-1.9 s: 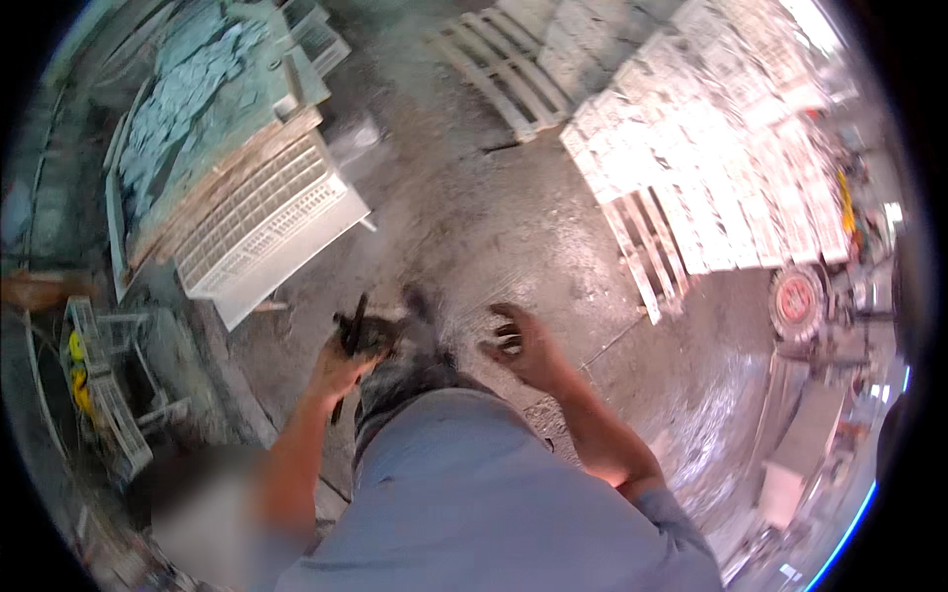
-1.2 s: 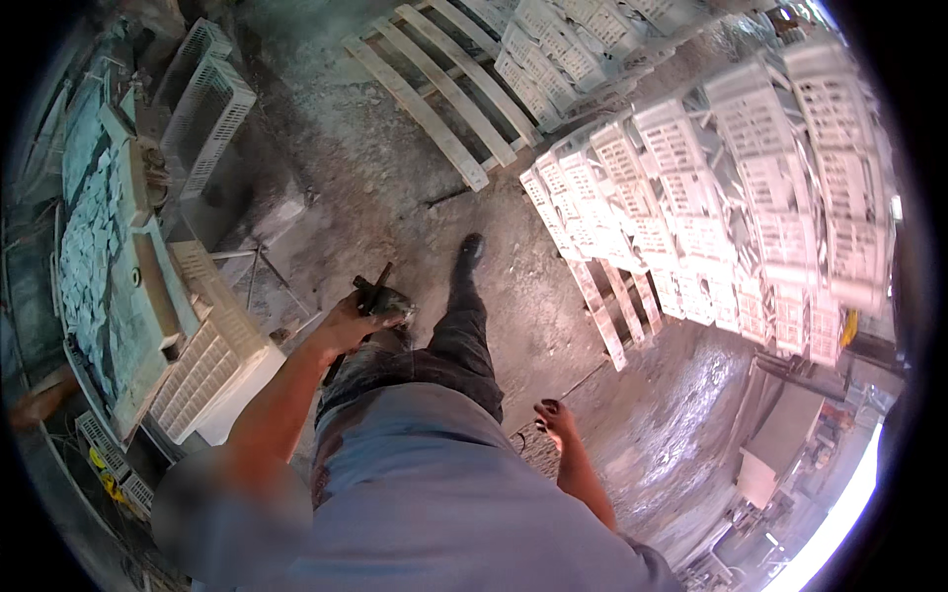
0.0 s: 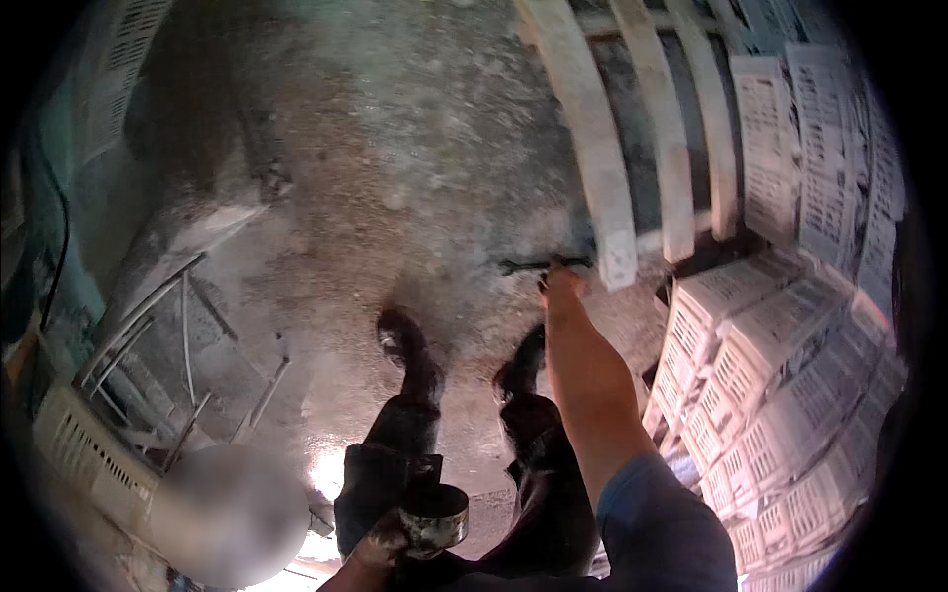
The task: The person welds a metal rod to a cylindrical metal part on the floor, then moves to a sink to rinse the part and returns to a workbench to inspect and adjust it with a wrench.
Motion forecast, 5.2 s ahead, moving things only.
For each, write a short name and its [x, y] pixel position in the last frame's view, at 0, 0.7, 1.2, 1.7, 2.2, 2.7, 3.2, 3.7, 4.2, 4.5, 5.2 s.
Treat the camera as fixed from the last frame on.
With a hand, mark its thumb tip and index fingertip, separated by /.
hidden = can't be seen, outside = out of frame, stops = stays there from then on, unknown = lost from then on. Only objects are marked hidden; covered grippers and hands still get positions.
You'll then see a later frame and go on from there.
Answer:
metal cylinder with flat bar bracket: [432, 517] [454, 474] [487, 461] outside hidden hidden hidden hidden hidden hidden hidden
black wrench: [542, 265] [550, 264] [568, 354] outside hidden hidden hidden hidden hidden hidden hidden
left hand: [393, 536]/[452, 504] [433, 491]/[456, 492] [472, 472]/[487, 475] outside unknown
right hand: [555, 257]/[550, 258] [559, 261]/[553, 263] [582, 325]/[570, 332] [662, 515]/[662, 467] unknown

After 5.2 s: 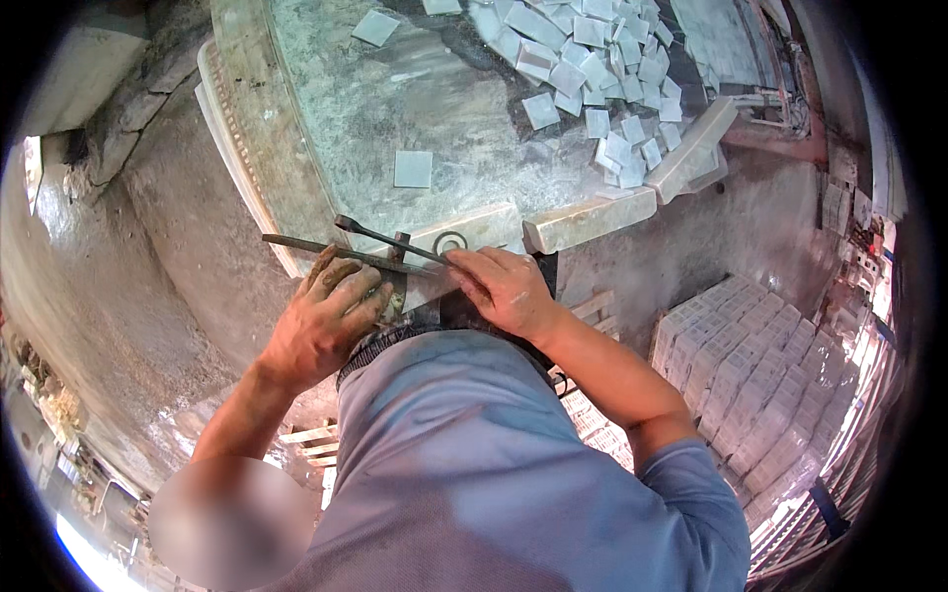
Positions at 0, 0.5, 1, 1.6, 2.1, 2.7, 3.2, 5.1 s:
metal cylinder with flat bar bracket: [388, 287] [387, 287] [393, 292] [395, 296] [396, 299] [394, 298] [382, 295] [361, 305]
black wrench: [397, 243] [399, 225] [406, 233] [398, 268] [400, 261] [399, 249] [405, 236] [369, 250]
left hand: [376, 329]/[388, 287] [375, 329]/[389, 290] [371, 332]/[395, 301] [371, 335]/[396, 306] [373, 335]/[401, 307] [372, 334]/[400, 305] [369, 330]/[384, 296] [365, 342]/[339, 302]
right hand: [454, 282]/[450, 259] [454, 274]/[448, 253] [452, 269]/[448, 256] [449, 280]/[446, 270] [446, 279]/[447, 273] [445, 277]/[443, 266] [450, 267]/[448, 256] [422, 284]/[429, 273]

